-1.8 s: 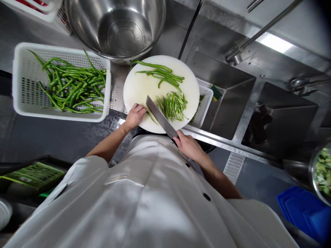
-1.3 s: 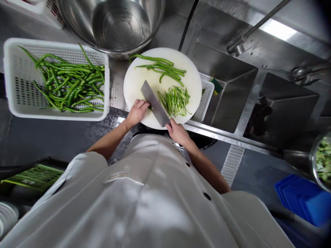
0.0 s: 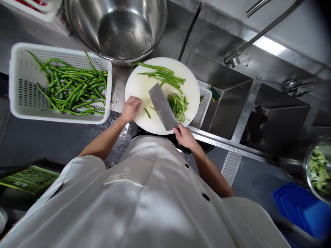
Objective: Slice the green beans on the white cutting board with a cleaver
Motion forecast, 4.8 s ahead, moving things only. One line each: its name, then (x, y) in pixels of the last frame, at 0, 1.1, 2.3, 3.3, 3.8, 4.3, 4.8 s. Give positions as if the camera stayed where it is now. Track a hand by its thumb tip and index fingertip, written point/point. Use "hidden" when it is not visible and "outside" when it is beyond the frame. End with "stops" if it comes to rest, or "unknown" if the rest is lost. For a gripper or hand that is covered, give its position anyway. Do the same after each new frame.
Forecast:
steel cleaver: hidden (175, 117) (174, 115) (162, 116) (159, 114) (161, 112) (166, 124)
tapered green bean: (170, 83) (153, 104) (149, 98) (146, 106) (144, 106) (146, 110) (152, 118)
left hand: (139, 102)/(143, 103) (144, 102)/(148, 101) (158, 108)/(161, 109) (150, 112)/(152, 113) (148, 112)/(152, 113) (142, 106)/(145, 106) (147, 115)/(150, 115)

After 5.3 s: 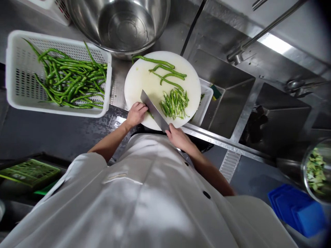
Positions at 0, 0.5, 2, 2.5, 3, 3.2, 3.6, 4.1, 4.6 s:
steel cleaver: (156, 112) (163, 112) (157, 113) (172, 108) (170, 117) (174, 116) (172, 117) (165, 109) (165, 109)
slender green bean: (173, 83) (173, 83) (173, 83) (173, 83) (157, 72) (152, 100) (149, 101) stops
left hand: (145, 111)/(149, 112) (143, 108)/(146, 109) (135, 79)/(134, 81) (166, 68)/(164, 68) (147, 70)/(147, 71) (143, 95)/(145, 96) (152, 109)/(156, 108) stops
right hand: (167, 131)/(168, 129) (175, 132)/(176, 129) (168, 133)/(168, 131) (179, 127)/(178, 127) (181, 136)/(180, 134) (182, 136)/(181, 133) (183, 137)/(183, 135) (179, 129)/(179, 127) (176, 126)/(177, 123)

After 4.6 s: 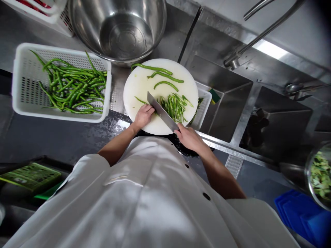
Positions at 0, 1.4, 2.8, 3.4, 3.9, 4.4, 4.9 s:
steel cleaver: (163, 114) (153, 113) (159, 121) (154, 125) (170, 115) (154, 105) (163, 117)
slender green bean: (146, 104) (142, 107) (148, 115) hidden hidden hidden hidden
short curved green bean: (166, 83) (166, 83) (166, 83) (166, 83) (148, 86) (145, 96) (149, 110)
left hand: (151, 111)/(155, 113) (142, 110)/(146, 112) (146, 111)/(149, 113) (156, 82)/(156, 81) (142, 85)/(140, 90) (135, 103)/(137, 102) (146, 108)/(150, 108)
right hand: (174, 130)/(175, 127) (164, 130)/(165, 127) (168, 142)/(169, 139) (168, 143)/(168, 141) (176, 136)/(176, 134) (164, 124)/(164, 121) (174, 135)/(175, 132)

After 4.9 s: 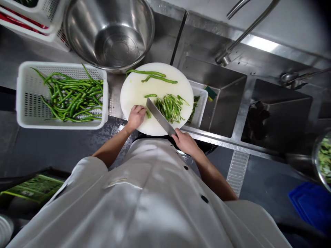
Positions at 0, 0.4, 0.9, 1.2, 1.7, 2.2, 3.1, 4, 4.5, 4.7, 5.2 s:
steel cleaver: (161, 118) (161, 122) (164, 114) (160, 120) (157, 122) (161, 119) (160, 119) (152, 128) (154, 125) (159, 118) (163, 116)
short curved green bean: (147, 113) (148, 115) (145, 113) (146, 116) (144, 115) (151, 95) (148, 114) hidden hidden hidden hidden
wavy green bean: (160, 78) (160, 78) (160, 78) (160, 78) (160, 78) (160, 78) (160, 78) (160, 78) (168, 77) (171, 50) (144, 109)
left hand: (144, 111)/(148, 111) (144, 112)/(147, 114) (140, 109)/(144, 110) (142, 115)/(146, 116) (143, 115)/(146, 117) (137, 95)/(139, 94) (145, 113)/(148, 114) (154, 83)/(156, 82) (173, 80)/(170, 79) (173, 46)/(171, 52) (147, 115)/(152, 115)
right hand: (173, 135)/(175, 132) (170, 139)/(171, 138) (174, 132)/(175, 131) (172, 139)/(173, 137) (170, 139)/(171, 138) (175, 138)/(175, 136) (174, 138)/(175, 136) (170, 143)/(170, 141) (167, 139)/(166, 138) (170, 132)/(169, 133) (176, 135)/(176, 133)

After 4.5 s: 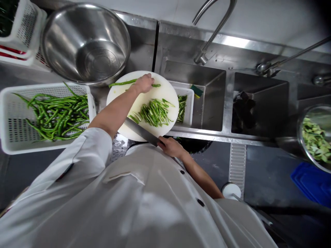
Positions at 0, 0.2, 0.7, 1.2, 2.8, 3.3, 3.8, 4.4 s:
steel cleaver: (143, 132) (147, 124) (151, 122) (152, 122) hidden (162, 131) (150, 125) (144, 125)
wavy green bean: (151, 85) (143, 63) (132, 118) (131, 117) (128, 120) (125, 125) (139, 123) (135, 122)
left hand: (156, 86)/(153, 85) (144, 59)/(145, 63) (136, 123)/(141, 122) (140, 124)/(139, 123) (202, 149)/(204, 148) (121, 124)/(126, 123) (134, 124)/(137, 122) (133, 123)/(136, 123)
right hand: (158, 144)/(158, 143) (160, 137)/(159, 137) (166, 138)/(166, 136) (166, 137)/(167, 134) unknown

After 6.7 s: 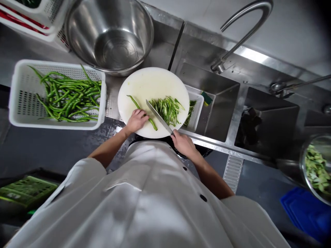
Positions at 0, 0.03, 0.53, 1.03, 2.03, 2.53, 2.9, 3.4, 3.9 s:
steel cleaver: (160, 118) (160, 118) (159, 122) (156, 119) (152, 119) (143, 113) (142, 111) (155, 115) (146, 110)
long green bean with stem: (143, 112) (143, 112) (144, 113) (143, 113) (139, 112) (135, 108) (134, 107) (143, 115) (143, 112)
left hand: (146, 119)/(149, 119) (146, 119)/(149, 118) (146, 118)/(149, 118) (146, 117)/(149, 117) (135, 112)/(139, 113) (136, 112)/(139, 114) (135, 113)/(139, 114) (138, 112)/(142, 113) (141, 114)/(144, 115)
right hand: (172, 136)/(173, 133) (173, 137)/(173, 134) (170, 143)/(170, 141) (166, 139)/(167, 136) (162, 136)/(164, 132) (157, 131)/(158, 127) (154, 129)/(154, 127) (165, 134)/(167, 129) (157, 129)/(159, 126)

